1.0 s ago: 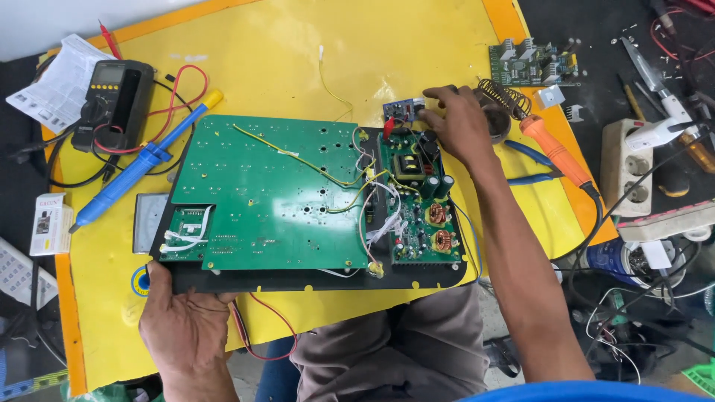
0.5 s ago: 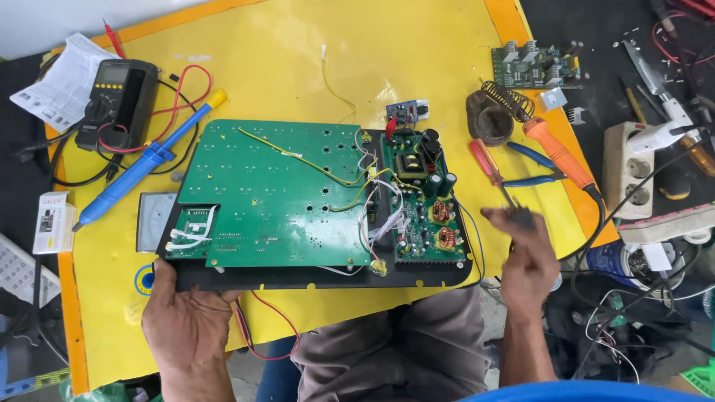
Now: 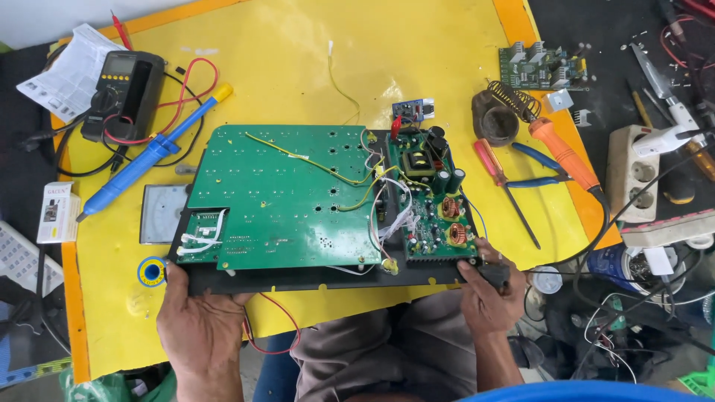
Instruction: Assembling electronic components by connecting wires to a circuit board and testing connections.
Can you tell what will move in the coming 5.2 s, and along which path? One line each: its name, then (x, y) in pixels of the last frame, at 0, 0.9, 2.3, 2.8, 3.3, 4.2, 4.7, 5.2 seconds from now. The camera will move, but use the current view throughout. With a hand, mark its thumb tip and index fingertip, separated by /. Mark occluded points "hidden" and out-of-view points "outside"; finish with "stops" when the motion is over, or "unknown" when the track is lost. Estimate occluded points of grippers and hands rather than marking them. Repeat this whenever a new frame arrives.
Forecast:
black panel with green circuit boards: (326, 209) (332, 222) (337, 249) (344, 251) (342, 262) (341, 276) (344, 264) (347, 245)
black power plug with cord: (495, 274) (559, 271) (594, 305) (597, 156) (457, 120) stops
small blue circuit module: (412, 111) (413, 126) (421, 139) (426, 140) (425, 144) (418, 141) (417, 138) (417, 146)
left hand: (170, 267)/(192, 234) (154, 289)/(195, 266) (261, 336)/(222, 295) (268, 343)/(242, 298) unknown
right hand: (459, 266)/(464, 266) (530, 265)/(513, 260) (539, 305)/(556, 277) (551, 190)/(563, 153) (450, 143)/(437, 121) (435, 149)/(433, 131) (445, 145)/(432, 125) (442, 154)/(434, 124)

